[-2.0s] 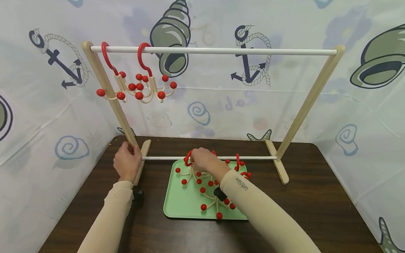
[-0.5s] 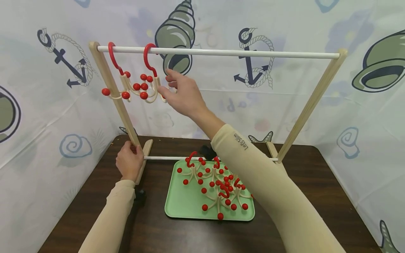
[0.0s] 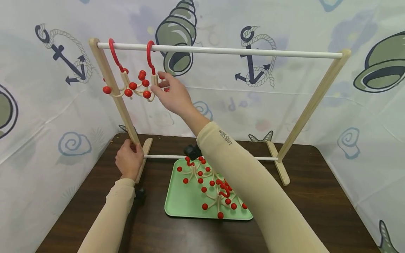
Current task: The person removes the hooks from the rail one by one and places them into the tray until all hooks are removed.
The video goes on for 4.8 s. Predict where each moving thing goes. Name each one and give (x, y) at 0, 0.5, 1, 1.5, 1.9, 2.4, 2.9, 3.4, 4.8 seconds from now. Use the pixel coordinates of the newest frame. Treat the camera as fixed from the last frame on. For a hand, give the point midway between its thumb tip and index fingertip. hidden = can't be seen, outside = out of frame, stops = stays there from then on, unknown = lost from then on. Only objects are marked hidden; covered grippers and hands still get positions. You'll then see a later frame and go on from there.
cream multi-prong hook with red hanger and ball tips: (154, 79) (162, 80) (174, 68) (187, 70) (188, 116) (182, 172) (182, 186) (184, 187) (183, 183)
right hand: (151, 81) (157, 83) (168, 71) (180, 74) (181, 117) (177, 171) (175, 183) (177, 184) (177, 162)

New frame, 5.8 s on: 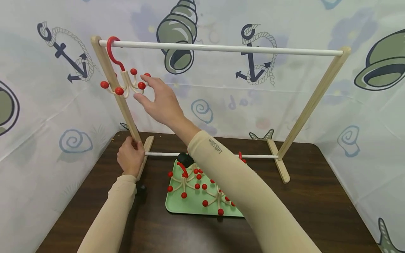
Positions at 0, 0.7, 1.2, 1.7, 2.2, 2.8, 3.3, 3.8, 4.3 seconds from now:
cream multi-prong hook with red hanger and ball tips: (125, 75) (121, 77) (133, 79) (149, 71) (178, 63) (185, 176) (193, 200) (195, 200) hidden
right hand: (133, 88) (112, 81) (126, 78) (142, 72) (171, 65) (178, 173) (184, 198) (188, 199) unknown

